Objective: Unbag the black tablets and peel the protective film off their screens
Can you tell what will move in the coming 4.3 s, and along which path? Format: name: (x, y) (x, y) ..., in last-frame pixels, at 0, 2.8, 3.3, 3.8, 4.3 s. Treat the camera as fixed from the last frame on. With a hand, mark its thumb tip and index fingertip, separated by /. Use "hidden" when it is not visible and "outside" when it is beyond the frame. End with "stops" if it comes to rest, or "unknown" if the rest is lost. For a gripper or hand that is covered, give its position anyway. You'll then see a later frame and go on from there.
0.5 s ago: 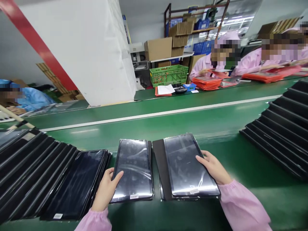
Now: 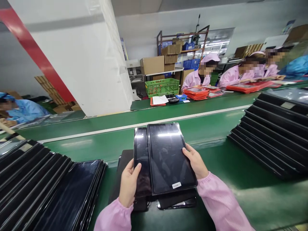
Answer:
black tablet with grey back and clear film: (142, 162) (171, 150) (170, 150) stops
black tablet with grey back and clear film: (170, 157) (165, 148) (164, 148) stops
left hand: (142, 162)/(139, 156) (158, 137)/(166, 142) (158, 138)/(165, 140) unknown
right hand: (181, 148)/(178, 143) (167, 135)/(164, 128) (165, 139)/(164, 129) (165, 140)/(164, 129) (167, 141)/(163, 130)

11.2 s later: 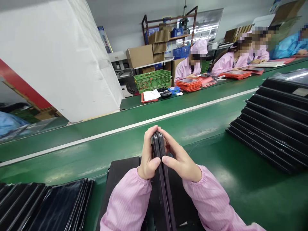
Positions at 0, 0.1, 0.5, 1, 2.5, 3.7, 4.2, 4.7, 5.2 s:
black tablet with grey back and clear film: (167, 180) (167, 177) (168, 174) (169, 178) (176, 182) (173, 168) (177, 168) (174, 157) (177, 151)
black tablet with grey back and clear film: (161, 180) (161, 177) (162, 174) (163, 178) (169, 181) (165, 171) (168, 168) (166, 159) (168, 153)
right hand: (161, 156)/(156, 128) (163, 153)/(157, 128) (165, 154)/(160, 130) (166, 159)/(162, 132) (174, 165)/(170, 145) (178, 208)/(190, 202) (175, 171)/(169, 144) (175, 155)/(175, 151) (179, 147)/(188, 156)

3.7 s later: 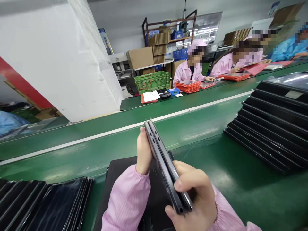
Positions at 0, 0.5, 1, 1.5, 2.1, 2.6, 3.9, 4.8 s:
black tablet with grey back and clear film: (168, 166) (172, 166) (170, 156) (174, 151) (174, 160) (175, 174) (172, 178) (157, 167)
black tablet with grey back and clear film: (160, 168) (164, 166) (162, 158) (165, 153) (166, 161) (165, 175) (161, 176) (150, 169)
left hand: (142, 127)/(154, 137) (147, 127)/(154, 135) (146, 125)/(151, 131) (150, 125)/(153, 131) (149, 128)/(153, 132) (152, 133)/(161, 139) unknown
right hand: (171, 202)/(181, 194) (171, 169)/(165, 143) (171, 154)/(171, 150) (175, 146)/(184, 155) (173, 162)/(184, 163) (173, 187)/(188, 180) (172, 203)/(182, 205) (169, 207)/(172, 191)

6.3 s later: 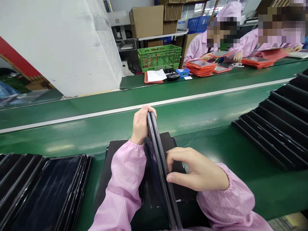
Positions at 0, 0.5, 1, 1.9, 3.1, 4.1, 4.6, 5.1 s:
black tablet with grey back and clear film: (165, 168) (169, 175) (182, 169) (178, 156) (157, 177) (141, 160) (140, 164) (142, 161)
black tablet with grey back and clear film: (158, 169) (160, 176) (168, 175) (166, 156) (127, 184) (114, 164) (110, 163) (110, 156)
left hand: (146, 103)/(156, 117) (149, 108)/(164, 124) (157, 111)/(168, 117) (149, 111)/(156, 121) (114, 197)/(131, 167) (139, 188)/(137, 178) (134, 192)/(137, 176) (137, 189)/(136, 180)
right hand: (163, 178)/(173, 177) (168, 186)/(173, 180) (170, 162)/(164, 150) (175, 186)/(164, 143) (166, 165)/(162, 152) (138, 187)/(133, 193) unknown

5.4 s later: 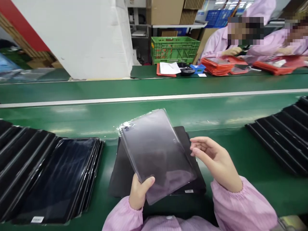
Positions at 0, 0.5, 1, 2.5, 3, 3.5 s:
black tablet with grey back and clear film: (158, 154) (159, 156) (201, 159) (178, 161) stops
black tablet with grey back and clear film: (130, 151) (134, 166) (107, 153) (139, 157) (144, 152) (142, 154)
left hand: (153, 175)/(149, 168) (149, 177)/(145, 169) (114, 168)/(114, 165) (135, 178)/(128, 172) (137, 178)/(132, 174) (134, 178)/(131, 171)
right hand: (192, 146)/(190, 142) (181, 173)/(178, 162) (224, 183)/(228, 174) (161, 151)/(162, 152) unknown

